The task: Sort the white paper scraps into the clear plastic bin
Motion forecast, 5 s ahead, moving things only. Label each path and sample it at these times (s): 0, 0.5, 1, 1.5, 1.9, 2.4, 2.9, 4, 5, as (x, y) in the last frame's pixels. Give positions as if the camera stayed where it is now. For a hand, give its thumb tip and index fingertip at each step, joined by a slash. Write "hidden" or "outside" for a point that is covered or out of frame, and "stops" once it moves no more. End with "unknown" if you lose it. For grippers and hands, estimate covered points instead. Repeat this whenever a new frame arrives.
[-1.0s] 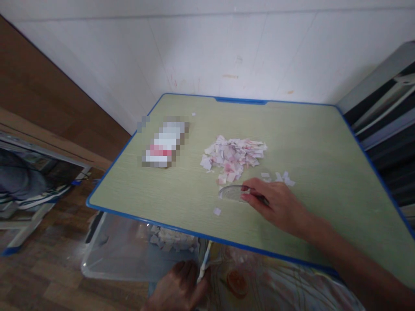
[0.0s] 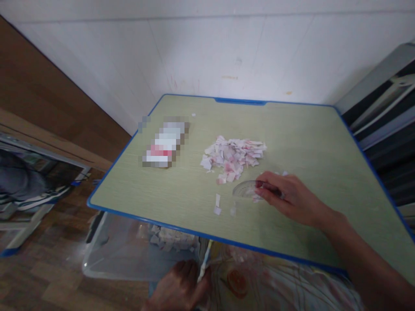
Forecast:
clear plastic protractor: (248, 190) (241, 186) (241, 180) (246, 187) (242, 190) (234, 178) (235, 177) (241, 183) (239, 179)
right hand: (257, 191)/(259, 193) (248, 183)/(247, 182) (249, 183)/(247, 181) (253, 188)/(253, 188) (252, 189)/(250, 188) (244, 181)/(241, 176) (243, 180)/(239, 175) (245, 184)/(240, 178) (247, 181)/(242, 175)

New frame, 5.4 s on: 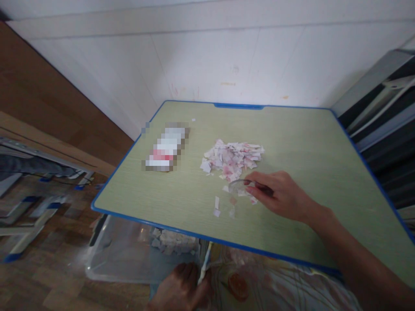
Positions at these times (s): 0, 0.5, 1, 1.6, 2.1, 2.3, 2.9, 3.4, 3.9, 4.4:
clear plastic protractor: (242, 187) (243, 186) (245, 184) (244, 185) (254, 185) (254, 187) (262, 190) (267, 181) (253, 178) (258, 181)
right hand: (249, 187)/(244, 184) (250, 188)/(245, 184) (252, 187)/(247, 185) (251, 187)/(247, 184) (261, 185)/(259, 186) (263, 187)/(261, 189) (272, 188)/(271, 191) (271, 182)/(269, 183) (262, 181)/(258, 179) (264, 181)/(261, 181)

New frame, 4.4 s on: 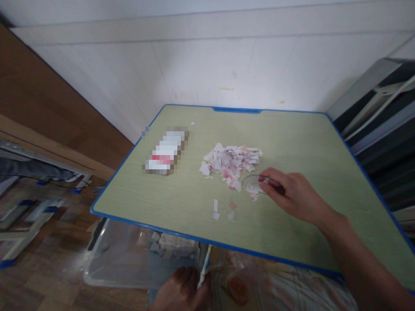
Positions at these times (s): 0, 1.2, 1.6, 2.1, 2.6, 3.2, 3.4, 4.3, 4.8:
clear plastic protractor: (256, 184) (259, 178) (266, 177) (255, 178) (256, 178) (260, 176) (257, 177) (251, 182) (254, 180)
right hand: (262, 184)/(260, 184) (264, 181)/(261, 180) (272, 179)/(270, 179) (261, 181)/(259, 181) (262, 181)/(260, 179) (268, 181)/(267, 180) (262, 181)/(260, 181) stops

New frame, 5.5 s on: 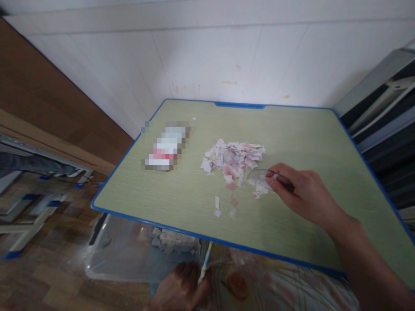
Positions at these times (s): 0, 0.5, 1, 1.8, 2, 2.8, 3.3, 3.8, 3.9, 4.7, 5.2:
clear plastic protractor: (261, 176) (256, 180) (266, 179) (267, 184) (273, 182) (248, 185) (248, 184) (258, 181) (262, 179) (265, 178) (257, 183)
right hand: (269, 180)/(266, 179) (263, 184)/(260, 182) (273, 181)/(270, 180) (275, 186)/(274, 188) (276, 183)/(276, 186) (255, 187)/(250, 184) (257, 186)/(253, 184) (265, 183)/(262, 183) (269, 181)/(266, 181) (273, 180)/(271, 179) (265, 187)/(267, 190)

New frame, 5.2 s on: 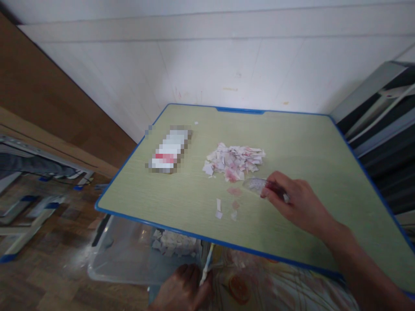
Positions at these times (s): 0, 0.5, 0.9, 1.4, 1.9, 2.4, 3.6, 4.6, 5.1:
clear plastic protractor: (257, 186) (254, 188) (238, 184) (237, 198) (239, 212) (243, 226) (260, 188) (248, 221) (247, 233)
few pink paper scraps: (235, 203) (235, 203) (235, 203) (233, 207) (235, 220) (239, 233) (242, 234) (242, 237) (240, 249)
right hand: (265, 190)/(267, 193) (264, 196)/(265, 203) (249, 186)/(247, 191) (250, 194)/(248, 199) (254, 203)/(253, 213) (259, 221)/(260, 234) (268, 191)/(270, 194) (262, 221)/(266, 226) (261, 231)/(265, 238)

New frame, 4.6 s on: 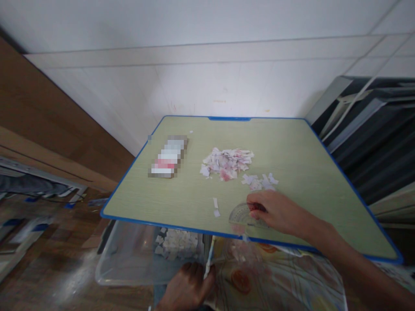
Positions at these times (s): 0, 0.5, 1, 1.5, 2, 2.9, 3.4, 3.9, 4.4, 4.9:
clear plastic protractor: (244, 214) (244, 225) (243, 232) (284, 185) (265, 187) (264, 175) (255, 193) (207, 201) (203, 193) (187, 209)
small bunch of white paper scraps: (261, 181) (261, 181) (261, 181) (261, 181) (256, 190) (245, 203) (245, 203) (202, 207) (180, 209) (174, 212)
few pink paper scraps: (240, 231) (239, 242) hidden hidden hidden hidden hidden hidden hidden hidden
right hand: (255, 213)/(259, 216) (256, 222)/(259, 227) (257, 229)/(260, 239) (296, 188)/(294, 192) (277, 184)/(275, 188) (274, 176)/(273, 179) (266, 194)/(264, 196) (220, 198)/(217, 203) (212, 193)/(213, 197) (200, 204)/(198, 209)

